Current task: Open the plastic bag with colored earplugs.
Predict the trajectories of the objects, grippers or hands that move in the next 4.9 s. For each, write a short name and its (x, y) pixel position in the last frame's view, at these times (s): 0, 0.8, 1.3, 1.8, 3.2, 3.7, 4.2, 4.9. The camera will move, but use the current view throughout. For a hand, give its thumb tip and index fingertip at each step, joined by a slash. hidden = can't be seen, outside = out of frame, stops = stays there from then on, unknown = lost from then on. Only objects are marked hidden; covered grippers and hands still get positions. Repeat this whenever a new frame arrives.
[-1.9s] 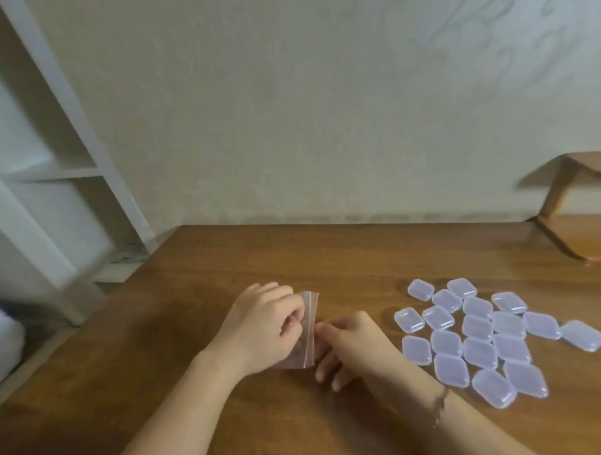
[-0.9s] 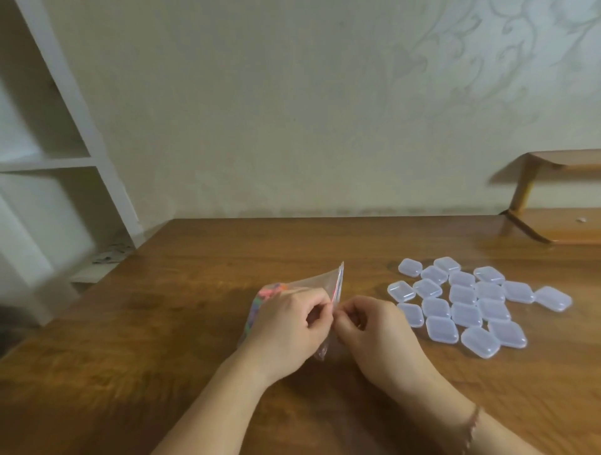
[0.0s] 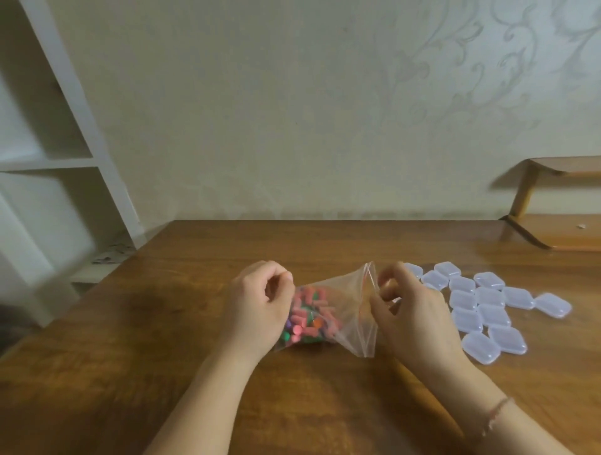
clear zip bag of colored earplugs: (324, 314) (340, 322) (337, 313) (337, 334) (371, 326) (336, 294) (336, 301) (324, 302)
left hand: (290, 275)/(293, 286) (300, 279)/(312, 283) (292, 291)/(304, 280) (308, 274)/(315, 290) (317, 300)/(325, 303) (278, 261)/(290, 264) (275, 265)/(283, 261) (263, 261)/(270, 258)
right hand: (372, 291)/(374, 283) (364, 294)/(350, 282) (371, 290)/(363, 282) (364, 311)/(349, 312) (401, 271)/(389, 272) (388, 278)/(376, 284) (382, 285)/(373, 284) (351, 314)/(361, 301)

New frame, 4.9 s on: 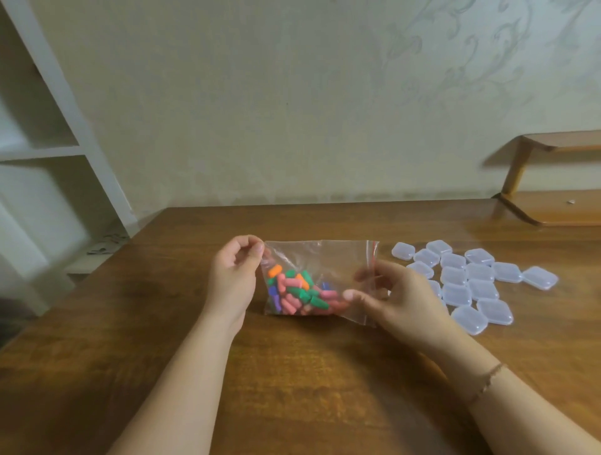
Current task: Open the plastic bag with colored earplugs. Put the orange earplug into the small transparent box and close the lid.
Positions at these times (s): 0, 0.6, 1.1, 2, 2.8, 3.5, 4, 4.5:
clear zip bag of colored earplugs: (317, 281) (316, 283) (312, 297) (338, 297) (334, 291) (309, 268) stops
small transparent hinged box: hidden hidden (406, 293) (406, 293) (403, 294) (357, 269) (360, 265) (366, 271)
orange foam earplug: hidden (344, 315) (318, 326) (328, 317) stops
left hand: (257, 243)/(263, 240) (267, 259)/(278, 267) (296, 343)/(300, 258) (335, 319)/(327, 304) (307, 326)/(327, 239) (340, 250)/(378, 256) (366, 271)/(376, 256) (375, 285)/(383, 261)
right hand: (344, 292)/(354, 279) (345, 294)/(355, 306) (343, 347)/(332, 302) (354, 345)/(324, 321) (381, 297)/(387, 268) (376, 286)/(382, 262) (379, 267)/(382, 266) (384, 270)/(386, 276)

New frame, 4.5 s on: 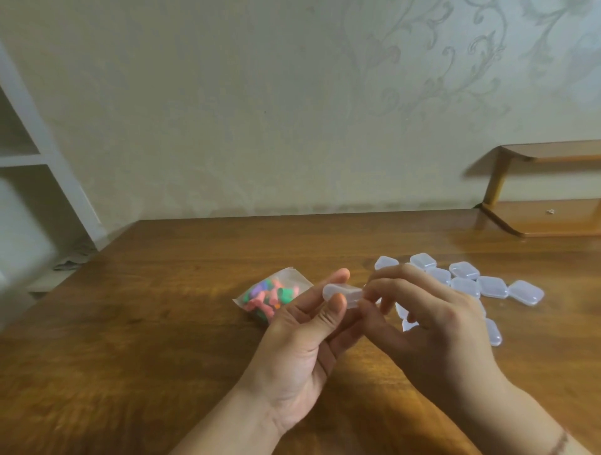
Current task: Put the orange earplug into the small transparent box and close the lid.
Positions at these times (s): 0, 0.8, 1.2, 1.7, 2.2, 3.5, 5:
clear zip bag of colored earplugs: (273, 296) (273, 296) (273, 296) (273, 296) (273, 296) (273, 296) (302, 315)
small transparent hinged box: (343, 296) (368, 308) (313, 267) (254, 272) (259, 268) (317, 294) (245, 274)
orange foam earplug: (304, 342) (304, 342) (304, 342) (304, 342) (355, 322) (318, 309) (252, 288)
left hand: (352, 313)/(362, 283) (357, 301)/(390, 296) (313, 281)/(339, 264) (250, 261)/(277, 267) (246, 253)/(279, 261) (314, 285)/(338, 285) (241, 256)/(262, 259)
right hand: (362, 295)/(365, 300) (376, 287)/(384, 295) (390, 265)/(386, 270) (305, 335)/(305, 327) (343, 325)/(352, 328) (325, 303)/(342, 297) (314, 302)/(307, 294)

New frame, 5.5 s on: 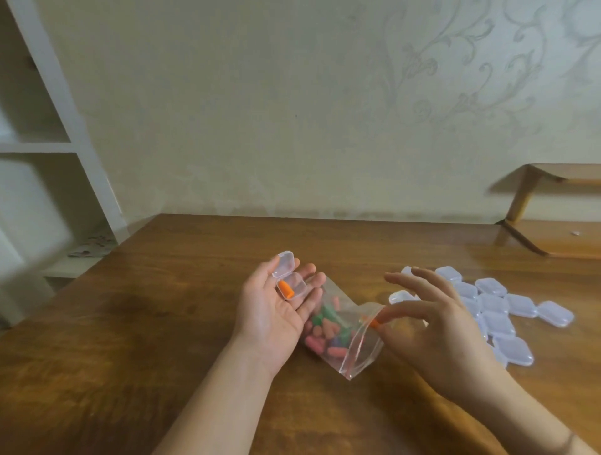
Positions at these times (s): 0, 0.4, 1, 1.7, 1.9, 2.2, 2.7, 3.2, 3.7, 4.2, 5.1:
small transparent hinged box: (288, 277) (362, 307) (378, 321) (371, 325) (375, 326) (391, 320) outside outside stops
small transparent hinged box: (555, 314) (555, 314) (555, 314) (555, 314) (555, 314) (555, 314) (555, 314) (563, 315) (419, 317) (422, 310) (454, 341)
orange foam earplug: (285, 289) (363, 323) (376, 337) hidden hidden hidden hidden hidden hidden hidden hidden
orange foam earplug: (374, 323) (408, 302) (388, 340) hidden hidden hidden hidden hidden hidden hidden hidden
left hand: (282, 256)/(304, 260) (350, 280)/(381, 294) (369, 297)/(417, 309) (389, 331)/(389, 286) (388, 329)/(386, 280) (427, 334)/(418, 295) (543, 387)/(537, 355) (525, 381)/(523, 363) (408, 290)/(463, 321) (411, 293)/(441, 304) (481, 360)/(467, 327)
right hand: (372, 333)/(371, 332) (417, 299)/(407, 299) (377, 329)/(381, 332) (385, 354)/(375, 326) (385, 349)/(381, 332) (405, 339)/(402, 317) outside (544, 326)/(558, 304) (431, 339)/(428, 302) (438, 320)/(432, 291) (474, 306)/(464, 315)

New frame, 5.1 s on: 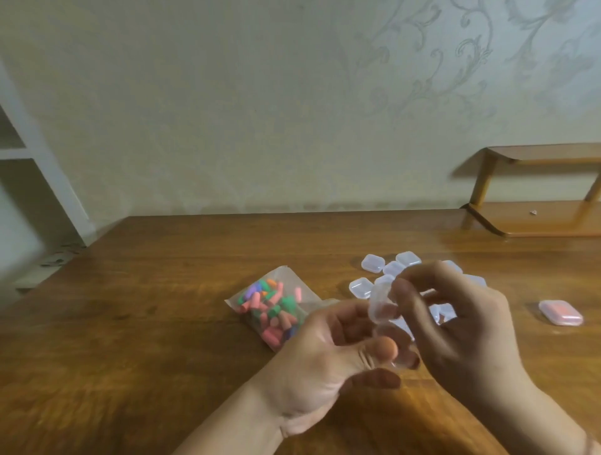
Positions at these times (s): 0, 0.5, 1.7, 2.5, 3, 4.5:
clear zip bag of colored earplugs: (274, 307) (274, 307) (290, 312) (302, 323) (300, 325) (297, 329)
small transparent hinged box: (390, 322) (234, 238) (229, 266) (242, 262) (241, 269) (235, 263)
left hand: (400, 337)/(402, 308) (236, 238)/(253, 233) (259, 274)/(230, 246) (263, 285)/(263, 249) (267, 287)/(262, 258) (248, 249)/(246, 244)
right hand: (398, 286)/(393, 296) (348, 336)/(340, 334) (322, 277)/(330, 309) (345, 340)/(333, 341) (319, 322)/(303, 316) (365, 330)/(356, 327)

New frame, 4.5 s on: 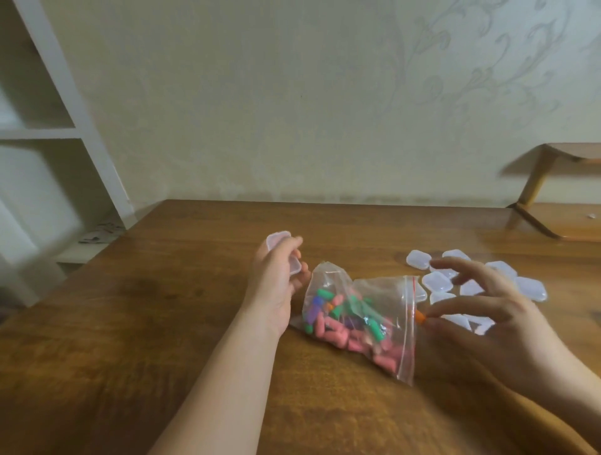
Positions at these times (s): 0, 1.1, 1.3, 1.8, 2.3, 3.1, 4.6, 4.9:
clear zip bag of colored earplugs: (357, 321) (357, 321) (357, 321) (356, 319) (354, 318) (364, 317) (343, 298) (343, 298)
small transparent hinged box: (284, 251) (345, 259) (284, 247) (296, 252) (279, 243) (319, 256) (424, 305) (418, 299)
orange foam earplug: (420, 317) (340, 274) (284, 263) (286, 259) (288, 256) (319, 273) (422, 329) (418, 321)
orange foam earplug: hidden hidden (351, 313) hidden hidden hidden hidden (437, 304)
left hand: (300, 238)/(296, 233) (334, 219)/(365, 232) (297, 225)/(299, 222) (330, 258)/(309, 236) (302, 235)/(291, 218) (308, 227)/(333, 231) (397, 258)/(454, 271) (383, 255)/(436, 264)
right hand: (432, 328)/(421, 324) (396, 264)/(396, 269) (430, 296)/(429, 302) (376, 309)/(365, 323) (368, 311)/(359, 299) (395, 301)/(379, 297) (425, 317)/(421, 316) (424, 340)/(423, 324)

